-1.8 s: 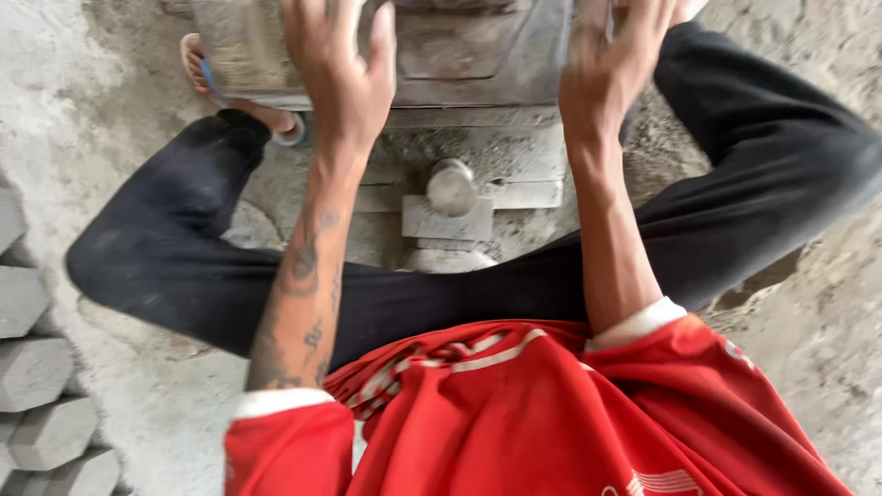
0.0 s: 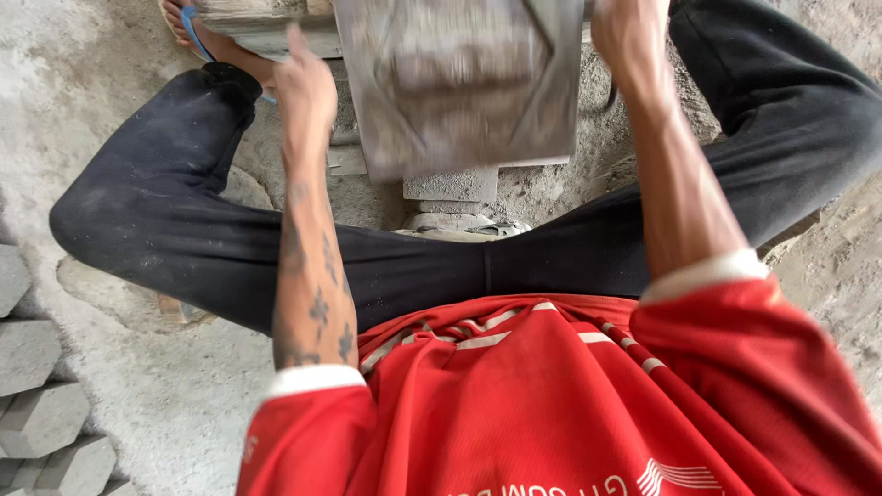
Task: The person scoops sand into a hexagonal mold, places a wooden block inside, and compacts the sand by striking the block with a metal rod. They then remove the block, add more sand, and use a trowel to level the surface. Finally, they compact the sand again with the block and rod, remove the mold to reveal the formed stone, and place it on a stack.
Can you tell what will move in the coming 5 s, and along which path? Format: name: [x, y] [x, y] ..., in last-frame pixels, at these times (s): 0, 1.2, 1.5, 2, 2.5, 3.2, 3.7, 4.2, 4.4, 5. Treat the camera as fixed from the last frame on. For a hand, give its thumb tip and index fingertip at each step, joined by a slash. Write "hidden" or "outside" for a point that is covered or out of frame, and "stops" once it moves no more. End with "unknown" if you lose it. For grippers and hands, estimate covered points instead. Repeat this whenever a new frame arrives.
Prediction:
metal mold frame with handles: [466, 110] [453, 120] [459, 112] [450, 85] stops
hexagonal press block with grip: [462, 62] [458, 142] [458, 142] [458, 142] [458, 141] [457, 141] [466, 141] [444, 133] stops
flat rectangular metal trowel blade: hidden hidden hidden hidden hidden hidden hidden [872, 219] [743, 202] [878, 234]
left hand: [288, 33]/[307, 40] [345, 119]/[367, 154] [365, 126]/[352, 114] [375, 52]/[370, 70] [457, 164]/[448, 112] [463, 162]/[446, 112] [521, 140]/[503, 96] outside [744, 182]/[727, 205] outside/[874, 204]

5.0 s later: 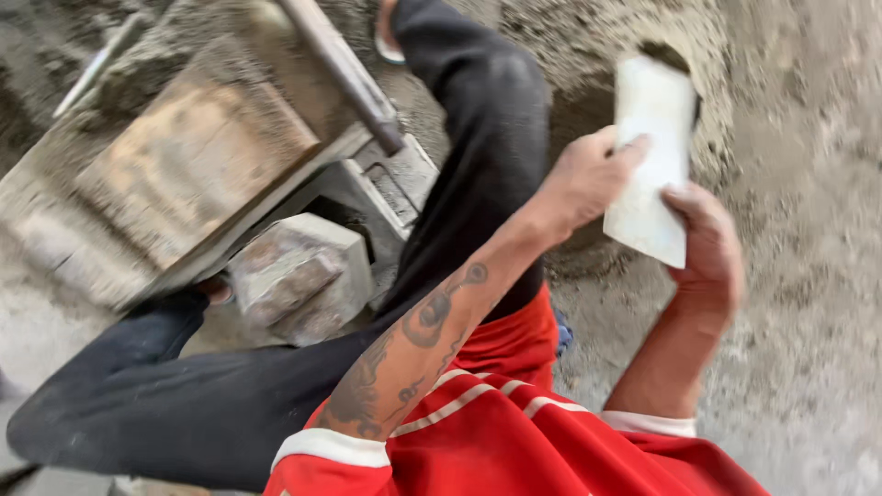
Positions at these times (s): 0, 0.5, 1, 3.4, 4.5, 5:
flat rectangular metal trowel blade: [650, 158] [240, 91] [101, 66] [58, 158] [53, 95] [135, 65]
left hand: [644, 136]/[630, 136] [174, 169]/[183, 138] [61, 251]/[76, 264] outside outside outside
right hand: [662, 187]/[653, 186] [248, 118]/[243, 97] [140, 51]/[144, 44] [53, 115]/[53, 118] [29, 65]/[19, 64] [143, 39]/[151, 31]

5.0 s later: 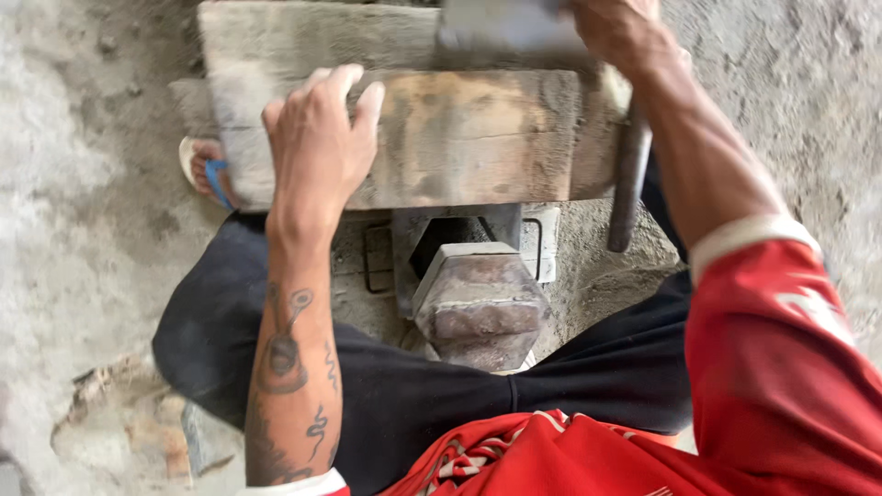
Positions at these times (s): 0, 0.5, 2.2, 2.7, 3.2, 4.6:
flat rectangular metal trowel blade: [507, 30] hidden hidden [667, 139] [814, 321] [839, 412]
left hand: [375, 87]/[358, 76] [398, 96]/[380, 86] [535, 182]/[517, 159] [583, 164]/[599, 120] [870, 310]/[857, 257] [834, 283]/[832, 267]

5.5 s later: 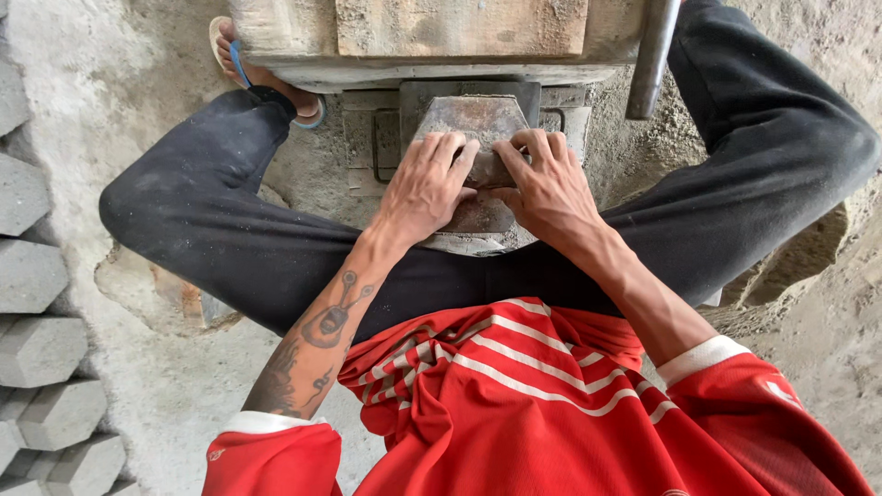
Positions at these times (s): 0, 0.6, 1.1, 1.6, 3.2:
hexagonal press block with grip: [478, 163] [445, 134] outside outside outside
hexagonal gray paving stone: [639, 147] [639, 147] [639, 147] [639, 147] [454, 190]
left hand: [464, 171]/[483, 146] [450, 144]/[443, 110] outside outside [342, 148]/[385, 158]
right hand: [495, 195]/[498, 150] [483, 163]/[475, 109] outside outside [562, 102]/[552, 158]

